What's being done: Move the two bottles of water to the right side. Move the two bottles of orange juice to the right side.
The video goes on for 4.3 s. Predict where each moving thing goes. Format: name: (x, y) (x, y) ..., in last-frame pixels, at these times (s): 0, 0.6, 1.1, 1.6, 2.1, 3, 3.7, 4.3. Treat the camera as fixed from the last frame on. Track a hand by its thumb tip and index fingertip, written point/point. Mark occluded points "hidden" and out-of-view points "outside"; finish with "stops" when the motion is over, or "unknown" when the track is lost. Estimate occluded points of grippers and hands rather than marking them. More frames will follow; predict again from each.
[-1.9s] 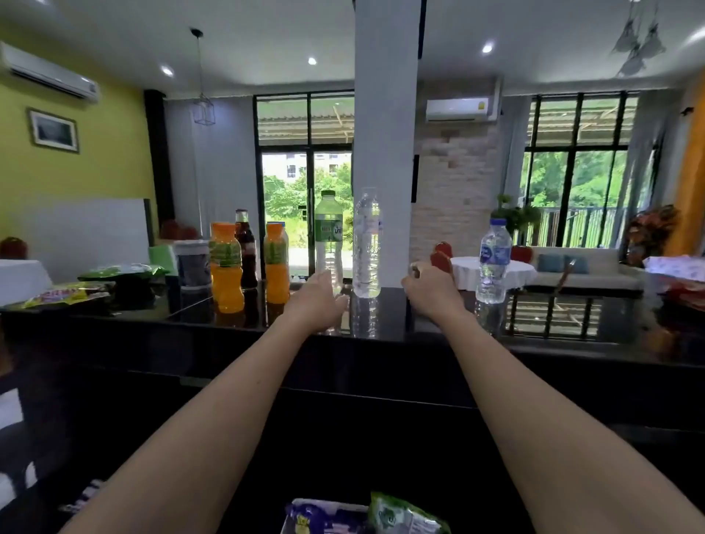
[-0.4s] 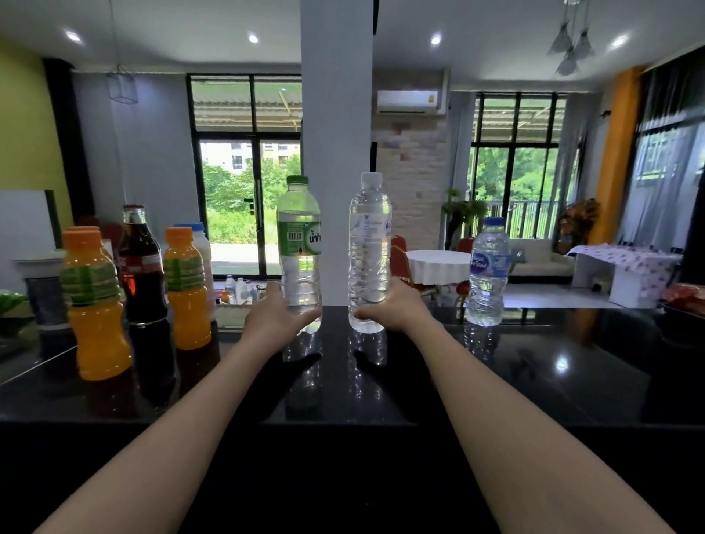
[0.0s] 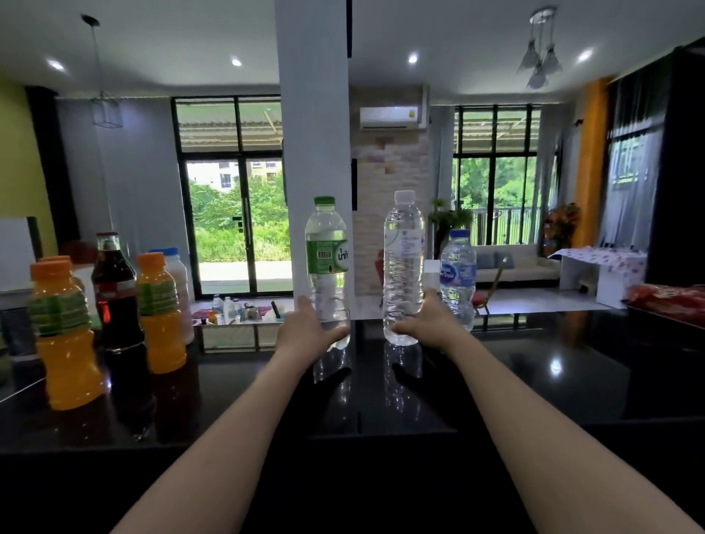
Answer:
green-label water bottle: (327, 272) (362, 265) stops
orange juice bottle: (64, 336) (64, 336) (64, 336) (64, 336) (64, 336) (116, 321) (256, 307) (254, 308)
orange juice bottle: (161, 314) (161, 314) (161, 314) (161, 314) (161, 314) (183, 303) (319, 292) (308, 292)
left hand: (350, 327)/(309, 300) (381, 318)/(345, 298) (371, 320)/(346, 294) (263, 339)/(269, 307) (79, 380)/(17, 346) (127, 364)/(109, 363) (265, 346)/(247, 346) (258, 359)/(251, 343)
right hand: (390, 329)/(413, 295) (401, 322)/(419, 285) (402, 317)/(431, 281) (361, 328)/(388, 296) (217, 339)/(252, 313) (166, 343)/(191, 338) (306, 331)/(327, 316) (287, 346)/(320, 328)

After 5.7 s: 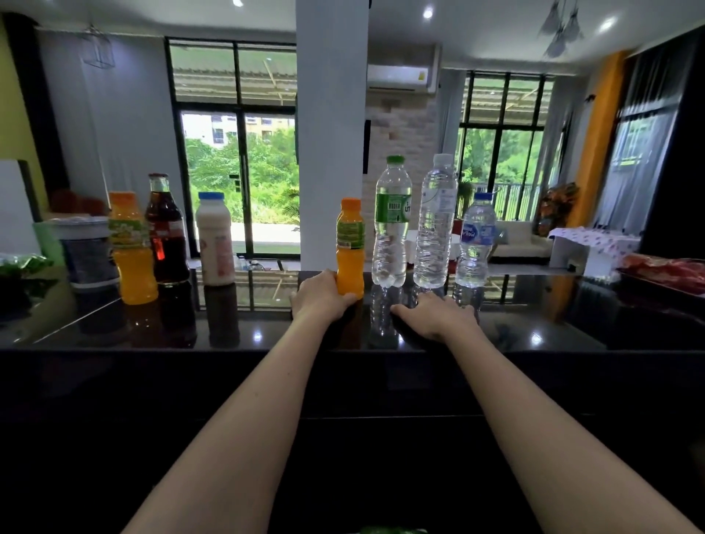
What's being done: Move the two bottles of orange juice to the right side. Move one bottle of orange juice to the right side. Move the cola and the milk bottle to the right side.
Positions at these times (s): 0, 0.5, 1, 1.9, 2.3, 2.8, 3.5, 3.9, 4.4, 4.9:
orange juice bottle: (131, 249) (131, 249) (131, 249) (132, 248) (141, 248) (246, 254) (353, 257) stops
left hand: (357, 292)/(335, 281) (358, 292)/(336, 281) (218, 306)/(220, 298) (90, 312)/(75, 299) (92, 309)/(78, 298) (137, 307)/(135, 300) (252, 306)/(236, 294) (252, 306)/(236, 298) (223, 295)/(218, 279) (165, 263)/(138, 243)
right hand: (392, 305)/(421, 296) (392, 303)/(421, 295) (396, 264)/(398, 273) (118, 279)/(146, 280) (104, 281)/(147, 273) (213, 291)/(249, 269) (331, 298)/(342, 283) (336, 296)/(345, 287) (324, 271)/(334, 251) (206, 253)/(230, 252)

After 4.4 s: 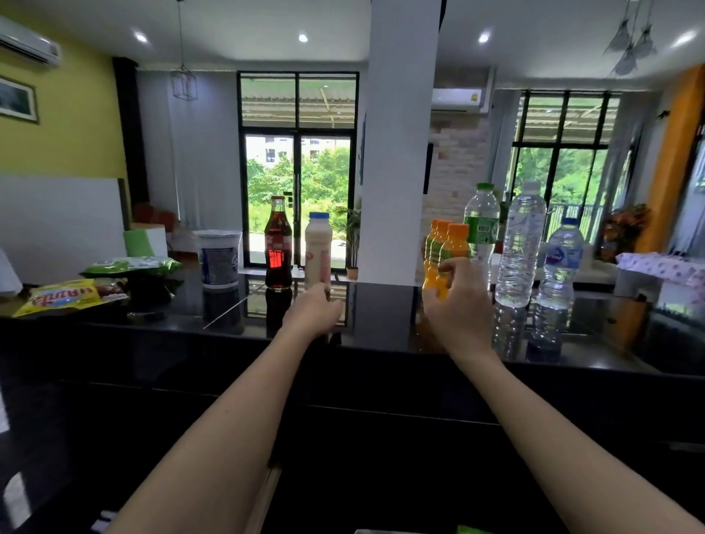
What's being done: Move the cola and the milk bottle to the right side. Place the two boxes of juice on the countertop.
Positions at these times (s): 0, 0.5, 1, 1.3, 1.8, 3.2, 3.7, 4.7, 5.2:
glass cola bottle: (278, 244) (277, 244) (278, 243) (301, 246) (360, 248) (340, 239) stops
blue-capped milk bottle: (318, 252) (318, 253) (320, 251) (352, 252) (396, 253) (402, 261) stops
red and white Unif juice box: hidden hidden hidden hidden hidden outside outside (296, 368) (256, 271)
orange drink carton: hidden hidden hidden hidden hidden outside outside (435, 439) (348, 286)
left hand: (339, 301)/(329, 288) (281, 272)/(259, 254) (290, 278)/(274, 271) (311, 281)/(295, 275) (366, 284)/(348, 276) outside outside (309, 352)/(274, 325) (282, 259)/(251, 246)
right hand: (433, 285)/(442, 269) (316, 265)/(332, 265) (301, 281)/(322, 274) (333, 283)/(356, 272) (384, 283)/(407, 272) outside/(456, 532) outside (458, 419)/(408, 378) (373, 281)/(343, 253)

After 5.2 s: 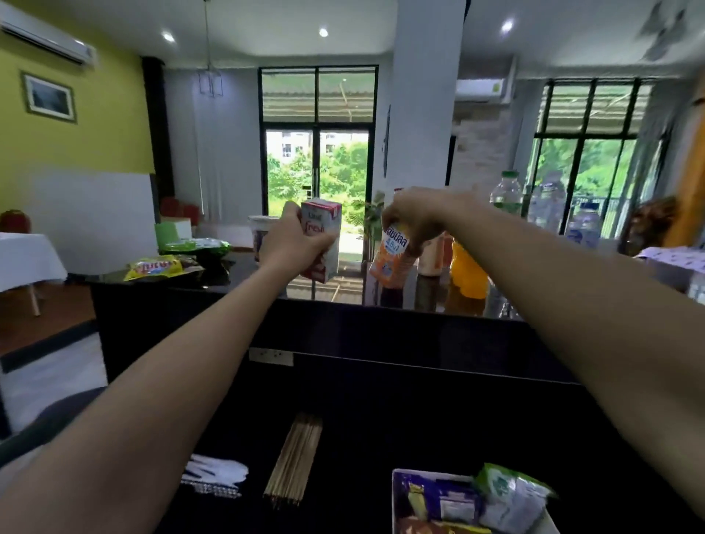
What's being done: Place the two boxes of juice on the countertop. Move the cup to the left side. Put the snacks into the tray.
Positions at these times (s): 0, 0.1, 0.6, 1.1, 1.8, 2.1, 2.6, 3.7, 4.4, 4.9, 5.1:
red and white Unif juice box: (321, 240) (316, 246) (313, 250) (316, 247) (333, 236) stops
orange drink carton: (394, 253) (383, 258) (355, 254) (359, 252) (366, 237) stops
white and blue cup: (262, 237) (262, 237) (262, 237) (262, 237) (262, 237) (262, 237) (262, 237) (281, 239) (300, 240) stops
left hand: (340, 231)/(312, 222) (336, 238)/(308, 228) (332, 270)/(299, 258) (333, 271)/(302, 254) (346, 259)/(318, 242) (349, 259)/(320, 242) (293, 220)/(283, 207) (291, 250)/(266, 240) (308, 253)/(285, 243) (221, 239)/(210, 228) (171, 237)/(161, 230)
right hand: (413, 251)/(387, 228) (402, 254)/(375, 235) (348, 265)/(351, 221) (342, 271)/(371, 262) (351, 255)/(373, 250) (352, 256)/(374, 251) (341, 265)/(355, 264) (309, 276)/(335, 280) (310, 274)/(334, 282) (320, 273)/(334, 279) (305, 271)/(314, 274)

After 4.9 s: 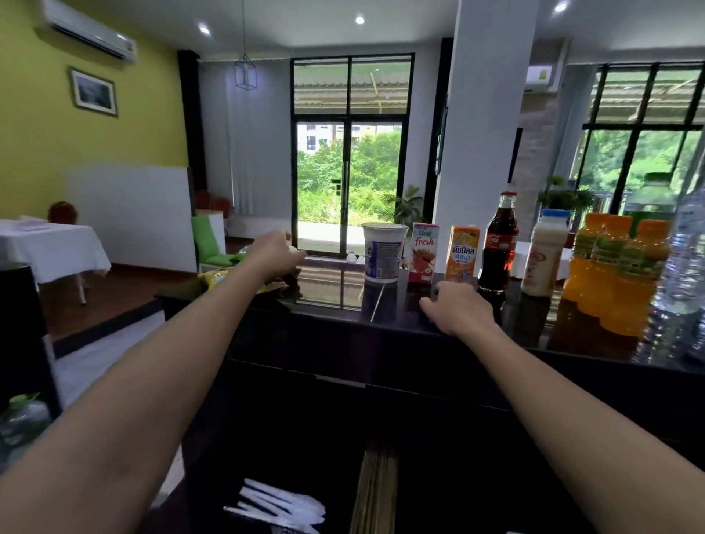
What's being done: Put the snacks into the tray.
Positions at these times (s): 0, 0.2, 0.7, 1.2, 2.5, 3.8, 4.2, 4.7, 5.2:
yellow snack bag: (226, 280) (226, 280) (254, 281) (253, 281) outside outside stops
green snack bag: (227, 260) (227, 260) (272, 254) (263, 253) outside outside outside outside outside
left hand: (307, 253)/(290, 239) (252, 251)/(238, 241) (259, 297)/(240, 262) (249, 295)/(239, 261) outside outside outside outside outside
right hand: (424, 297)/(437, 303) (406, 295)/(415, 298) (295, 265)/(294, 239) (293, 264)/(286, 248) outside outside outside outside outside

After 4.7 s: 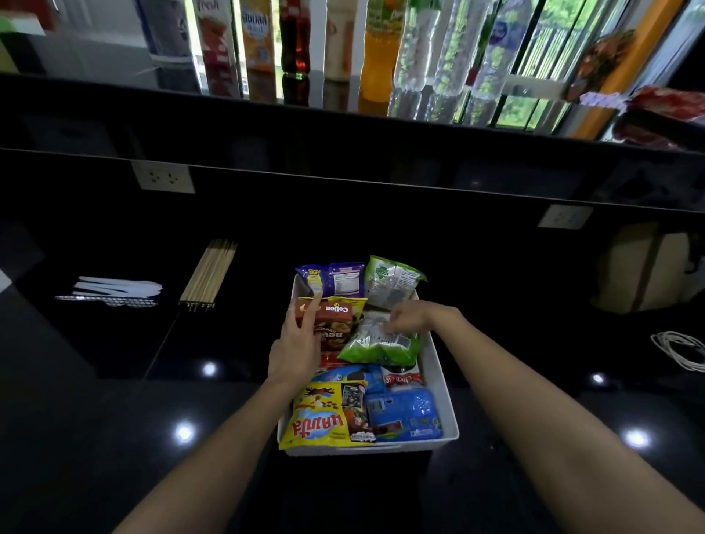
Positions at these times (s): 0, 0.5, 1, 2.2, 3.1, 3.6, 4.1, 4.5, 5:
yellow snack bag: (327, 415) (327, 415) (327, 415) (327, 415) (395, 339) (387, 328) (383, 333) stops
green snack bag: (382, 341) (384, 342) (384, 314) (369, 322) (385, 300) stops
left hand: (317, 331)/(317, 292) (318, 334)/(315, 300) (318, 336)/(315, 300) (316, 333)/(312, 298) (317, 335)/(307, 302) (317, 335)/(307, 302) (314, 335)/(306, 301) (317, 331)/(301, 301) (375, 396)/(364, 356)
right hand: (380, 326)/(392, 321) (413, 374)/(377, 319) (407, 287)/(394, 279) (372, 309)/(361, 292) (404, 322)/(402, 313) (399, 319)/(400, 314) (391, 327)/(388, 303) (414, 360)/(426, 338) (419, 372)/(430, 361)

